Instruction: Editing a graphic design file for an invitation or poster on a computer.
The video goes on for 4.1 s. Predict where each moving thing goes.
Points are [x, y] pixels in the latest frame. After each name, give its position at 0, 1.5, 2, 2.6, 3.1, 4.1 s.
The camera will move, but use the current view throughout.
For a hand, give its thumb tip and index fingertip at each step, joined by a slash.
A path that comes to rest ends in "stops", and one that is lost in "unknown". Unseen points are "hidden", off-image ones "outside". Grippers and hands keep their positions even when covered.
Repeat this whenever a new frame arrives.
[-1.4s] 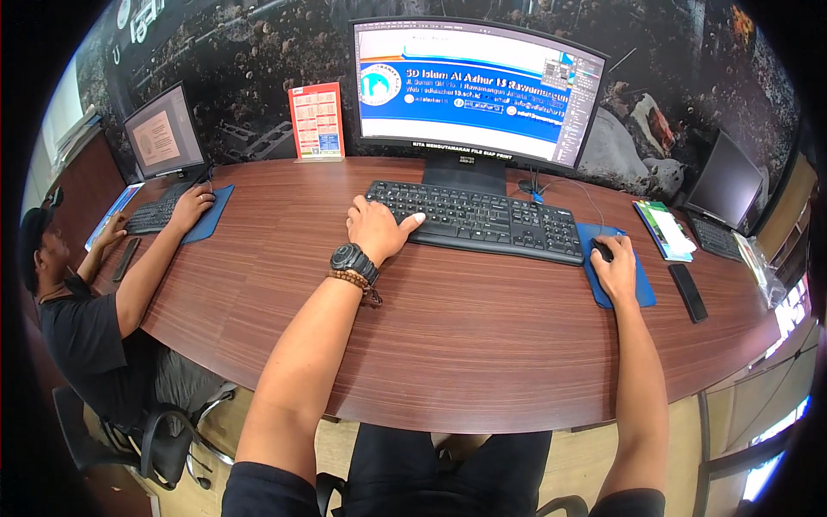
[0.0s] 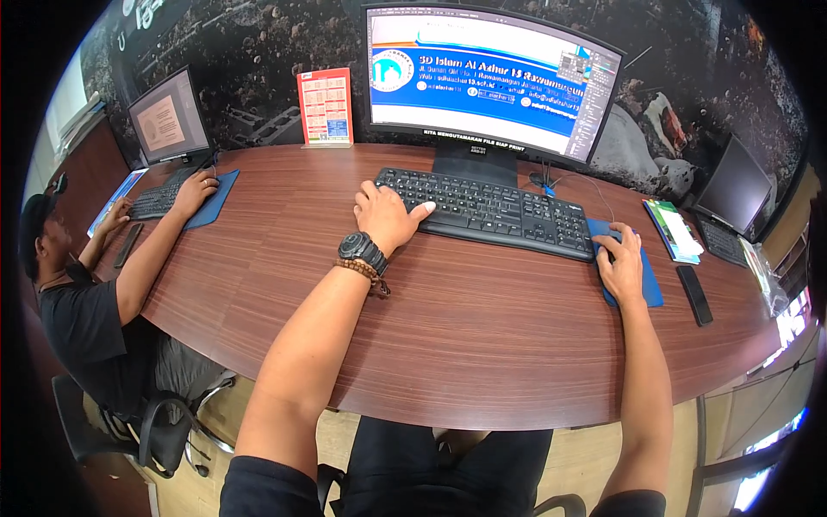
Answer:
left hand: [429, 206]/[384, 203] [423, 208]/[396, 184] [424, 208]/[396, 183] [424, 208]/[397, 185] [444, 210]/[419, 189] [424, 202]/[381, 203]

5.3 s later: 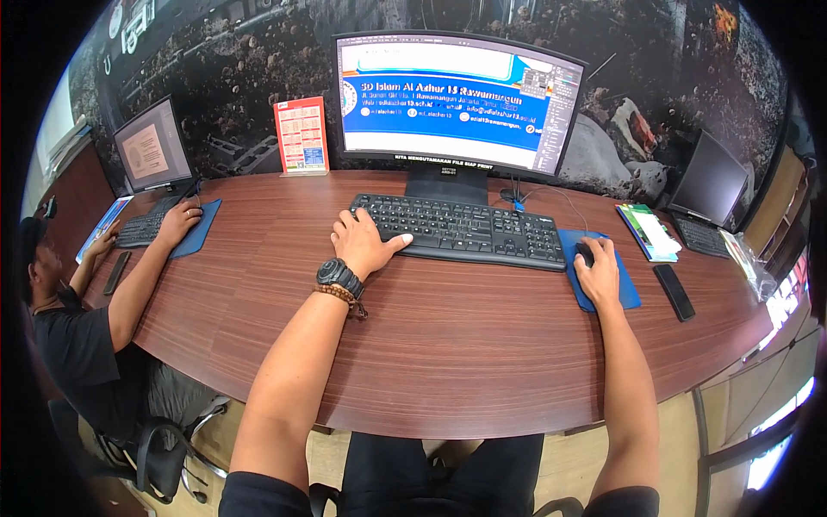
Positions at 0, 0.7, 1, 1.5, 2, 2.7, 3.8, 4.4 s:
left hand: [407, 238]/[358, 216] [407, 241]/[361, 219] [407, 241]/[360, 220] [406, 240]/[359, 220] [406, 242]/[360, 220] [429, 235]/[397, 216] [401, 227]/[356, 227] [402, 228]/[357, 227]

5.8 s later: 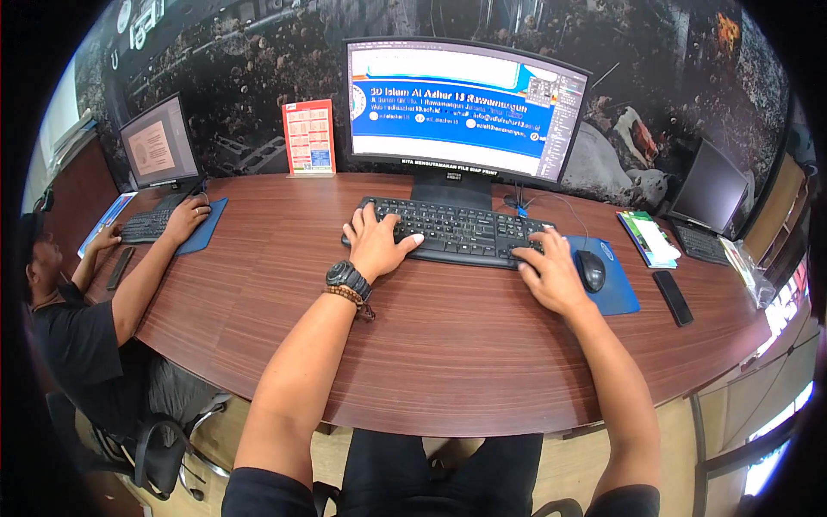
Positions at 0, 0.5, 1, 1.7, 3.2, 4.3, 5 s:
left hand: [417, 241]/[396, 220] [415, 243]/[382, 213] [408, 238]/[381, 214] stops
right hand: [526, 267]/[521, 254] [519, 265]/[515, 253] [573, 257]/[577, 244] [577, 263]/[581, 251] stops

